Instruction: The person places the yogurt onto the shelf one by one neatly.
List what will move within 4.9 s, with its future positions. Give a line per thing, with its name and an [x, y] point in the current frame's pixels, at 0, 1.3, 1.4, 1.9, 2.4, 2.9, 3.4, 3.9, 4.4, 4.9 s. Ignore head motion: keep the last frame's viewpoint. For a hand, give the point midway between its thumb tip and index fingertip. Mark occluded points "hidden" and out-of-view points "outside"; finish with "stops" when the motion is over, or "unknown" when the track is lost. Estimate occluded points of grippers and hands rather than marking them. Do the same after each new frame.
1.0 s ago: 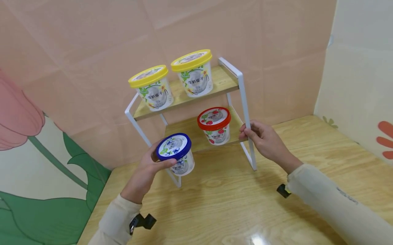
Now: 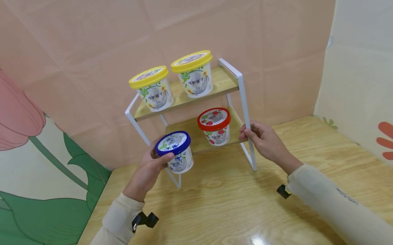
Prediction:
yogurt cup with blue lid: [175, 152] [177, 146] [177, 146] [179, 143] [181, 141] [182, 138] stops
left hand: [177, 144] [179, 143] [180, 142] [181, 138] [183, 136] stops

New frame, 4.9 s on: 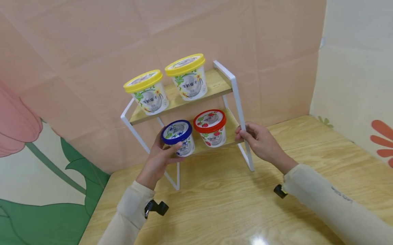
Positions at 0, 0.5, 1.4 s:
left hand: [180, 135] [180, 146] [169, 186]

